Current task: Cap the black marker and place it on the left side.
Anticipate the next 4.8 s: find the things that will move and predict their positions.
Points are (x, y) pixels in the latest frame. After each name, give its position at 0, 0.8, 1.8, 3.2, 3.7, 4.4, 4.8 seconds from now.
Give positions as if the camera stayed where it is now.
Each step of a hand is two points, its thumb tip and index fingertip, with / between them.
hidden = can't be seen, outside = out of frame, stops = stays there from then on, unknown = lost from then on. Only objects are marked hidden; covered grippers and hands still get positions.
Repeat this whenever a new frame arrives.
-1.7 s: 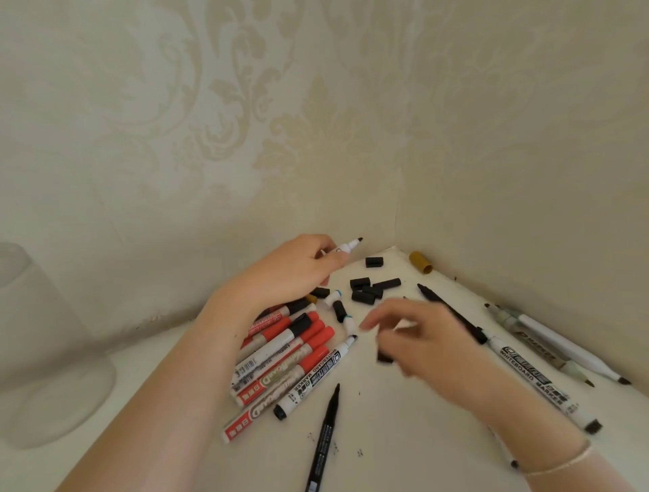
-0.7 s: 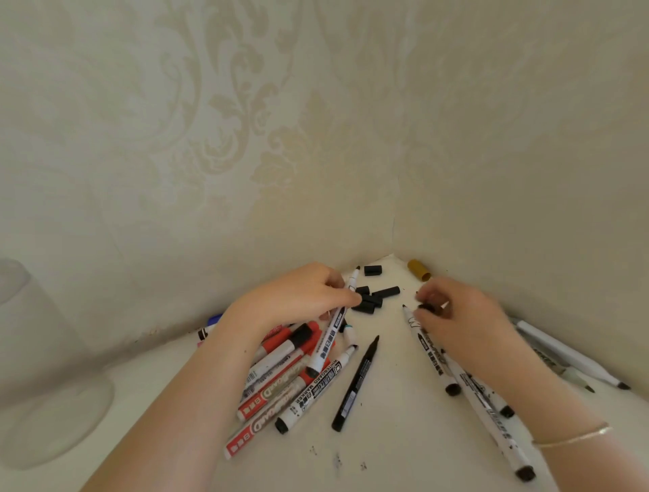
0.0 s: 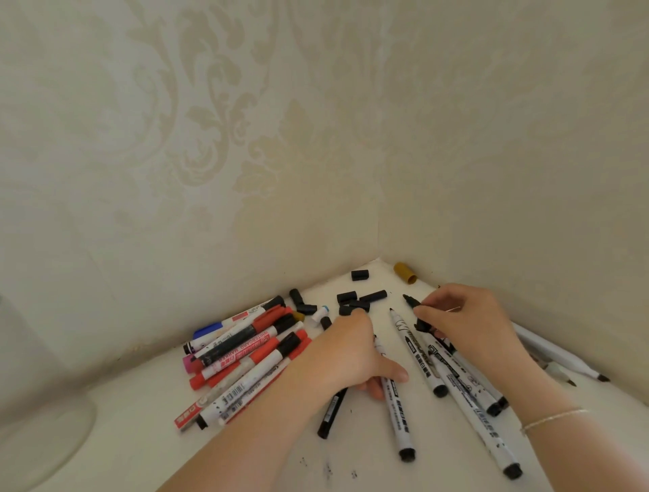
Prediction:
black marker cap: (423, 325) (428, 323) (444, 276) (426, 288) (441, 281) (472, 272) (470, 272)
white marker with looped logo: (418, 352) (421, 356) (401, 292) (398, 301) (409, 369) (420, 388) (420, 388)
left hand: (411, 375)/(380, 350) (410, 333)/(426, 321) (389, 297)/(406, 305) (409, 301)/(421, 287) (429, 324)/(425, 319) (461, 325)/(435, 329) (435, 312)/(419, 315)
right hand: (413, 304)/(418, 306) (420, 304)/(423, 304) (454, 268)/(456, 265) (432, 279)/(431, 275) (446, 272)/(443, 266) (468, 260)/(466, 257) (463, 260)/(462, 256)

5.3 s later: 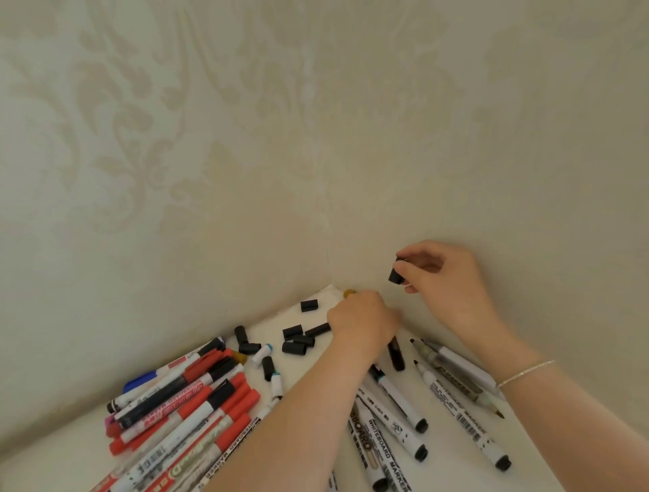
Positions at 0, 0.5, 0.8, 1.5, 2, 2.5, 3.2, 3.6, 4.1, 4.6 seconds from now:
black marker cap: (398, 273) (374, 224) (350, 234) (298, 276) (377, 284) (373, 254) (326, 266) (322, 271) (377, 236) (378, 251)
thick all-black marker: (393, 349) (339, 258) (318, 260) (277, 290) (349, 326) (310, 302) (282, 288) (278, 285) (325, 281) (368, 320)
white marker with black-green label: (396, 396) (396, 396) (396, 396) (396, 396) (393, 394) (325, 309) (286, 317) (283, 324) (347, 327) (395, 381)
left hand: (389, 305)/(376, 315) (343, 251)/(347, 275) (322, 253)/(328, 274) (292, 281)/(305, 276) (370, 344)/(349, 350) (347, 271)/(348, 287) (315, 274)/(323, 287) (315, 278)/(318, 288) (357, 281)/(355, 299) (391, 330)/(375, 342)
right hand: (398, 264)/(395, 258) (385, 215)/(384, 207) (358, 229)/(355, 220) (299, 272)/(305, 268) (380, 278)/(378, 273) (379, 246)/(380, 241) (329, 257)/(326, 253) (317, 268)/(320, 263) (371, 233)/(369, 230) (369, 246)/(368, 242)

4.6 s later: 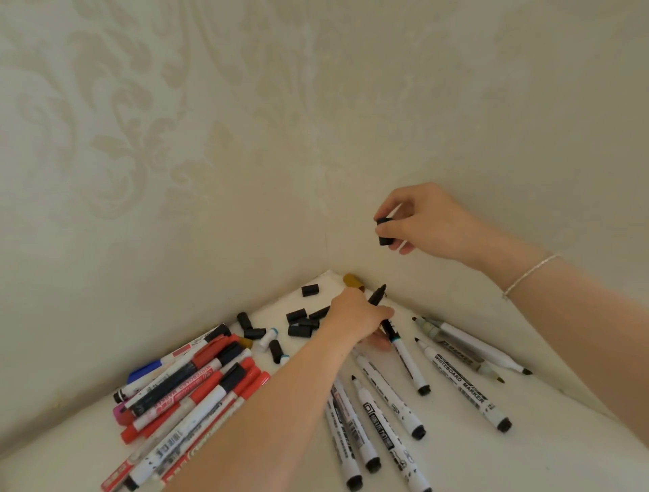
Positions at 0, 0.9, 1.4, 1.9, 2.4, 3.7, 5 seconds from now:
black marker cap: (385, 231) (345, 280) (338, 296) (332, 265) (322, 270) (344, 279) (319, 279)
white marker with red and black print: (341, 436) (341, 436) (337, 429) (299, 335) (291, 334) (315, 398) (290, 339)
white marker with looped logo: (355, 423) (355, 423) (355, 423) (355, 423) (355, 423) (355, 423) (263, 318)
thick all-black marker: (374, 299) (354, 355) stops
white marker with black-green label: (405, 355) (376, 368) stops
left hand: (396, 308)/(380, 321) (312, 364)/(302, 370) (341, 375)/(326, 381) (320, 293)/(315, 304) (319, 285)/(316, 295) (338, 345)/(321, 360) (321, 289)/(320, 300)
right hand: (377, 226)/(375, 223) (338, 276)/(335, 272) (330, 291)/(329, 287) (331, 261)/(330, 254) (319, 268)/(317, 262) (340, 272)/(347, 268) (316, 281)/(317, 274)

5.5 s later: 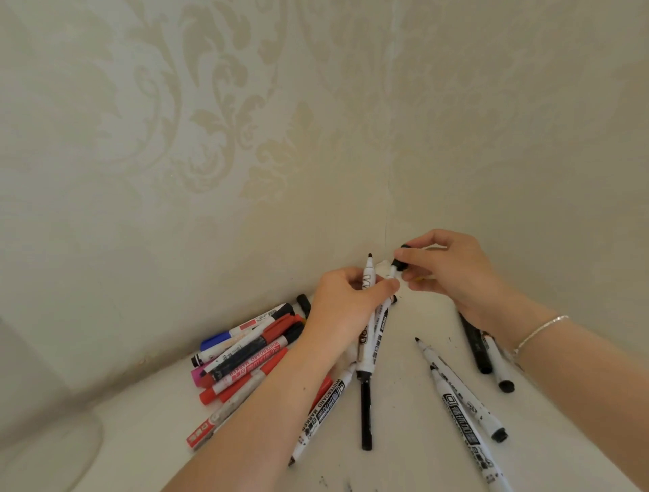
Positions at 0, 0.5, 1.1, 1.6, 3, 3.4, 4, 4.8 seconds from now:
black marker cap: (402, 260) (407, 260) (382, 285) (373, 271) (377, 268) (348, 299) hidden hidden
white marker with red and black print: (378, 325) (392, 383) (361, 361) stops
white marker with looped logo: (365, 304) (394, 401) (390, 383) (390, 383) (390, 383) (390, 383) (373, 390) (395, 311)
white marker with bold black label: (323, 411) (324, 414) (324, 417) (346, 339) (360, 290) (306, 340) (279, 365) hidden
left hand: (399, 278)/(393, 288) (421, 341)/(382, 342) (356, 363)/(339, 360) (375, 300)/(360, 297) (383, 274)/(380, 286) (343, 305)/(342, 314) (291, 325)/(288, 321) (333, 321)/(342, 319)
right hand: (393, 255)/(401, 254) (403, 252)/(408, 249) (375, 281)/(380, 276) (371, 267)/(372, 262) (374, 268)/(382, 264) (399, 277)/(400, 284) (373, 349)/(383, 338) (387, 287)/(398, 284)

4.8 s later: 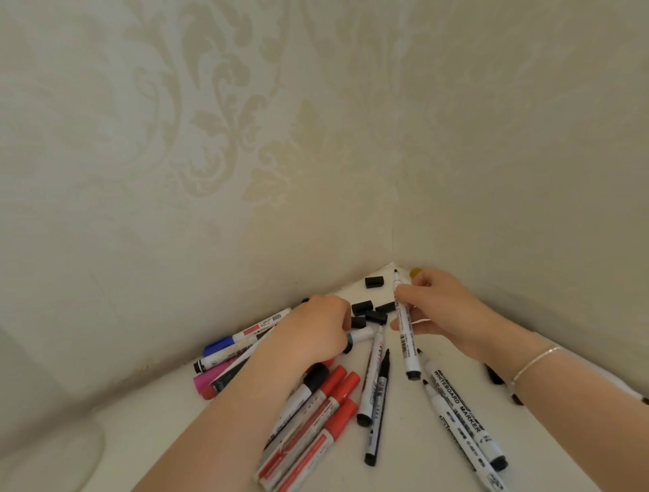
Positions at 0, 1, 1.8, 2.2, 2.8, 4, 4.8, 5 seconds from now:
white marker with looped logo: (405, 325) (408, 291) (410, 286) (410, 287) (391, 271) hidden (380, 296) (380, 296)
black marker cap: (348, 343) (364, 270) (355, 239) (355, 240) (360, 245) (355, 272) (424, 300) (424, 300)
left hand: (338, 327)/(348, 324) (371, 278)/(371, 268) (353, 234)/(355, 231) (356, 237)/(355, 233) (370, 246)/(370, 233) (353, 282)/(361, 271) (344, 325)/(339, 318) (343, 328)/(339, 322)
right hand: (395, 292)/(407, 289) (389, 276)/(384, 274) (385, 279)/(381, 270) (381, 279)/(379, 271) (375, 264)/(373, 244) (363, 280)/(351, 265) (422, 279)/(405, 282) (410, 314)/(413, 307)

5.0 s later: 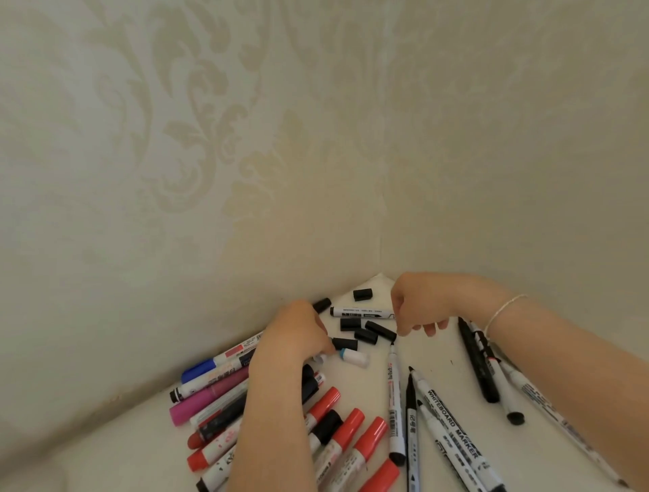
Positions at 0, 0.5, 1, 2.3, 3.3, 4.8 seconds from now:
white whiteboard marker: (456, 429) (456, 429) (425, 331) (409, 301) (391, 296) (373, 280)
black marker cap: (345, 344) (345, 344) (348, 339) (325, 304) (317, 295) (319, 280)
black marker cap: (366, 336) (366, 336) (366, 336) (366, 336) (343, 295) (340, 277)
left hand: (331, 346)/(327, 339) (326, 339)/(327, 336) (342, 346)/(354, 330) (329, 319)/(334, 318) (342, 298)/(344, 288) (340, 272)/(353, 268)
right hand: (401, 331)/(403, 323) (431, 396)/(453, 393) (396, 307)/(397, 314) (405, 310)/(396, 299) (392, 308)/(384, 306) (362, 290)/(355, 282)

